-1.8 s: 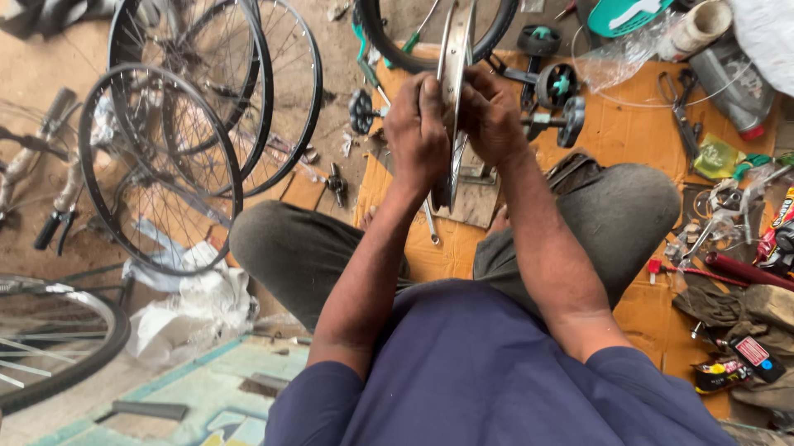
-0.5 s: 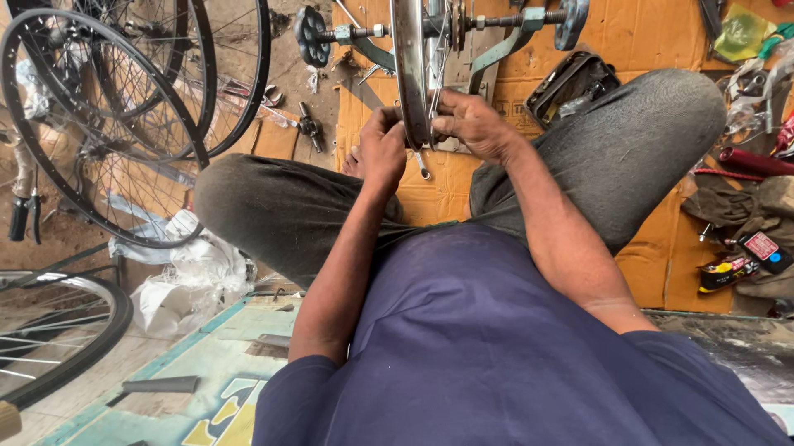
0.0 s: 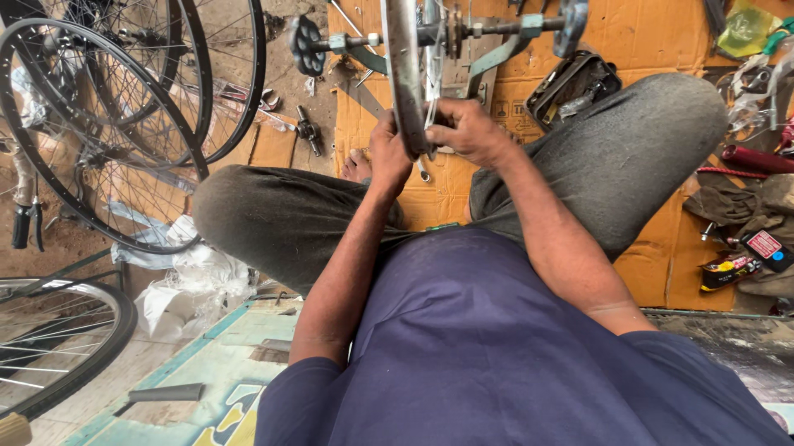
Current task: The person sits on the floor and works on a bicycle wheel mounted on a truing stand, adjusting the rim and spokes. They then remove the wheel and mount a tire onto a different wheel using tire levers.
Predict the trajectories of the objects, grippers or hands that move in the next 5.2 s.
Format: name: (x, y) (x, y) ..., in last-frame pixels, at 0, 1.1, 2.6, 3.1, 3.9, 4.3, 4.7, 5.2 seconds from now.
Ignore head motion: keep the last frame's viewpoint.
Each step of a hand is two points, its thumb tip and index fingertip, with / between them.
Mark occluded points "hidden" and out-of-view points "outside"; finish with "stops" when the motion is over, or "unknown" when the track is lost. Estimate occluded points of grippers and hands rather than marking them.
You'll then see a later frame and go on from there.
silver spoked bicycle wheel: (412, 50) (415, 55) hidden (429, 52) stops
small ring-shaped spoke wrench: (433, 118) hidden (459, 73) (458, 69) stops
left hand: (418, 120)/(415, 119) (428, 115)/(432, 124) unknown
right hand: (424, 137)/(419, 116) (437, 116)/(431, 111) (457, 66)/(461, 68) (460, 64)/(464, 70) stops

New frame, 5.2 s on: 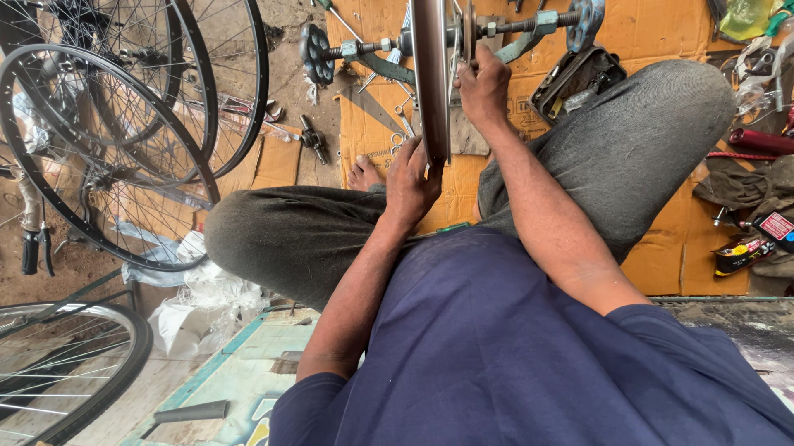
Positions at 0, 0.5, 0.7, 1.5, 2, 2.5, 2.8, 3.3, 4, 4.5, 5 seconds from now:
small ring-shaped spoke wrench: (463, 68) (463, 69) (462, 69) (462, 68) (463, 67) (462, 67) (462, 67) (463, 67) (463, 67) (462, 65) (453, 94)
left hand: (440, 157)/(434, 134) (440, 159)/(435, 136) (440, 159)/(436, 136) (440, 158)/(437, 139) (440, 158)/(436, 138) (441, 158)/(437, 138) (439, 159)/(437, 142) (438, 154)/(429, 142) (437, 120)/(426, 106) (421, 135)/(418, 126) (423, 117)/(422, 112)
right hand: (466, 63)/(471, 73) (466, 62)/(471, 72) (466, 63)/(471, 71) (464, 63)/(469, 70) (464, 62)/(467, 67) (465, 63)/(468, 67) (467, 62)/(467, 65) (464, 63)/(467, 68) (464, 63)/(469, 70) (461, 63)/(465, 67) (453, 102)/(453, 87)

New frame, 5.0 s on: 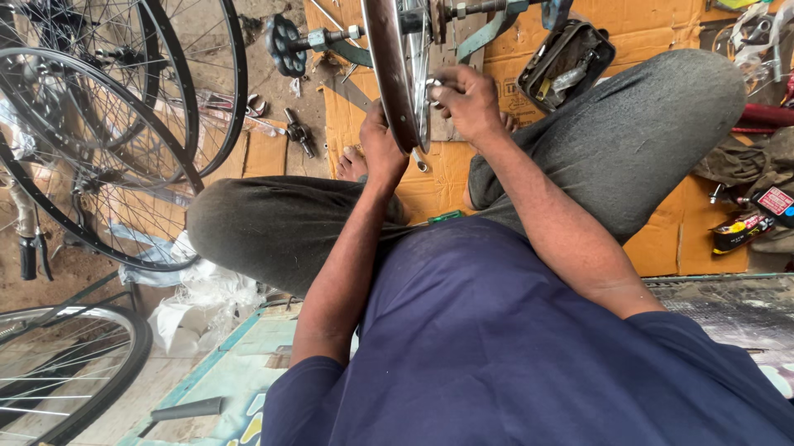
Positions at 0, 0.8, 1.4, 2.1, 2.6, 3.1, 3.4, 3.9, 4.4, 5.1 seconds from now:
silver spoked bicycle wheel: (398, 50) (394, 55) (382, 17) (376, 5) (378, 10) (381, 13) (380, 20) (383, 19) (386, 13) (386, 12)
small ring-shaped spoke wrench: (434, 84) (428, 112) (407, 40) (408, 33) (412, 23) (409, 30) (407, 34) (409, 36) (411, 39) (406, 24)
left hand: (404, 110)/(403, 104) (394, 117)/(406, 127) (349, 51)/(379, 56) (346, 41)/(359, 30) (340, 24)/(353, 12) (342, 16)/outside (342, 16)/(351, 0) (346, 23)/(354, 9) (358, 23)/(354, 14) (360, 16)/(358, 6)
right hand: (435, 93)/(434, 77) (425, 120)/(425, 107) (410, 61)/(379, 17) (391, 62)/(383, 30) (376, 46)/(406, 19) (376, 37)/(386, 24) (409, 42)/(381, 4) (372, 26)/(408, 32) (404, 57)/(372, 18) (402, 28)/(402, 10)

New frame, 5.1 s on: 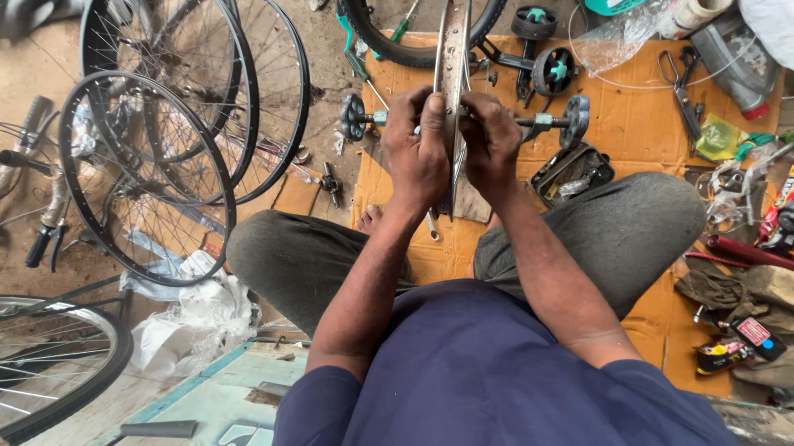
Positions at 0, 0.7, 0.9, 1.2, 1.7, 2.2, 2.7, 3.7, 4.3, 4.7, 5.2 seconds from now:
silver spoked bicycle wheel: (453, 99) (451, 100) (450, 100) (449, 99) (454, 98) (452, 108) (451, 110) (450, 105) (443, 115) stops
small ring-shaped spoke wrench: (465, 110) (485, 79) (470, 90) (461, 100) (470, 125) (470, 117) (470, 108) (516, 128) (507, 135) (513, 142) (507, 165)
left hand: (435, 99)/(432, 91) (442, 122)/(434, 107) (443, 135)/(437, 113) (445, 117)/(435, 95) (429, 121)/(432, 106) (436, 108)/(437, 97) (447, 42)/(457, 31) (431, 133)/(434, 131) (428, 124)/(426, 126) stops
right hand: (461, 113)/(465, 100) (485, 89)/(485, 83) (466, 95)/(471, 85) (463, 107)/(455, 94) (439, 114)/(462, 113) (459, 103)/(461, 94) (478, 108)/(478, 95) (520, 138)/(519, 130) (507, 144)/(509, 138) (515, 151)/(513, 144) (511, 172)/(509, 162)

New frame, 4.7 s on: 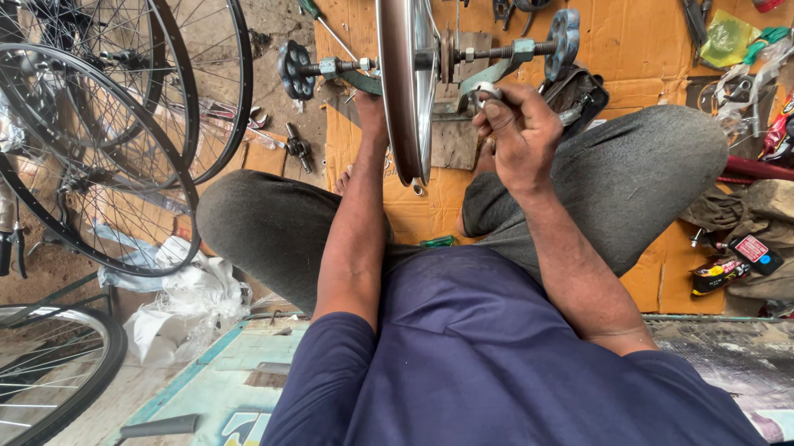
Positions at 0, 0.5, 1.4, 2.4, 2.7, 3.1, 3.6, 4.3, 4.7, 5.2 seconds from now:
small ring-shaped spoke wrench: (486, 94) (482, 122) (463, 143) hidden hidden hidden hidden hidden (474, 122) (420, 92)
left hand: (392, 82)/(389, 84) (393, 82)/(390, 86) (393, 82)/(389, 85) (395, 82)/(391, 88) (394, 81)/(391, 86) (396, 80)/(392, 84) (393, 80)/(390, 86) (386, 89)/(382, 87) (417, 155)/(413, 153) (378, 104)/(395, 113)
right hand: (489, 105)/(486, 97) (488, 129)/(485, 117) (465, 145)/(462, 132) (443, 167)/(437, 158) (443, 169)/(436, 159) (424, 190)/(428, 166) (411, 197)/(424, 170) (424, 194)/(427, 175) (475, 124)/(475, 107) (416, 101)/(424, 87)

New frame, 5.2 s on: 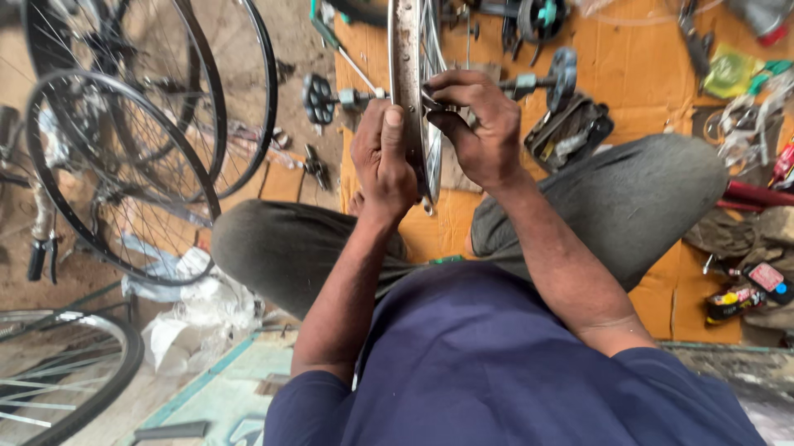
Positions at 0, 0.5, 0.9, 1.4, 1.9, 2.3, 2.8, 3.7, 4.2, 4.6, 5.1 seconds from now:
silver spoked bicycle wheel: (414, 87) (423, 62) (418, 72) (425, 67) (425, 68) (430, 62) stops
small ring-shaped spoke wrench: (433, 100) (438, 79) (443, 60) (444, 68) (449, 50) (452, 35) (456, 16) (446, 44) (441, 58) (439, 62) (436, 66)
left hand: (392, 110)/(408, 120) (412, 51)/(401, 23) (412, 34)/(400, 7) (385, 29)/(402, 26) (405, 18)/(406, 21) (397, 30)/(400, 30) (419, 37)/(411, 36) (397, 35)/(406, 39) (393, 34)/(396, 26) (391, 31)/(395, 28) (392, 38)/(397, 35)
right hand: (428, 109)/(437, 96) (435, 56)/(418, 39) (411, 50)/(435, 43) (424, 62)/(436, 47) (438, 50)/(435, 38) (440, 50)/(438, 32) (458, 31)/(463, 22) (434, 38)/(417, 37) (421, 63)/(432, 38) (409, 55)/(439, 56) (441, 69)/(421, 38)

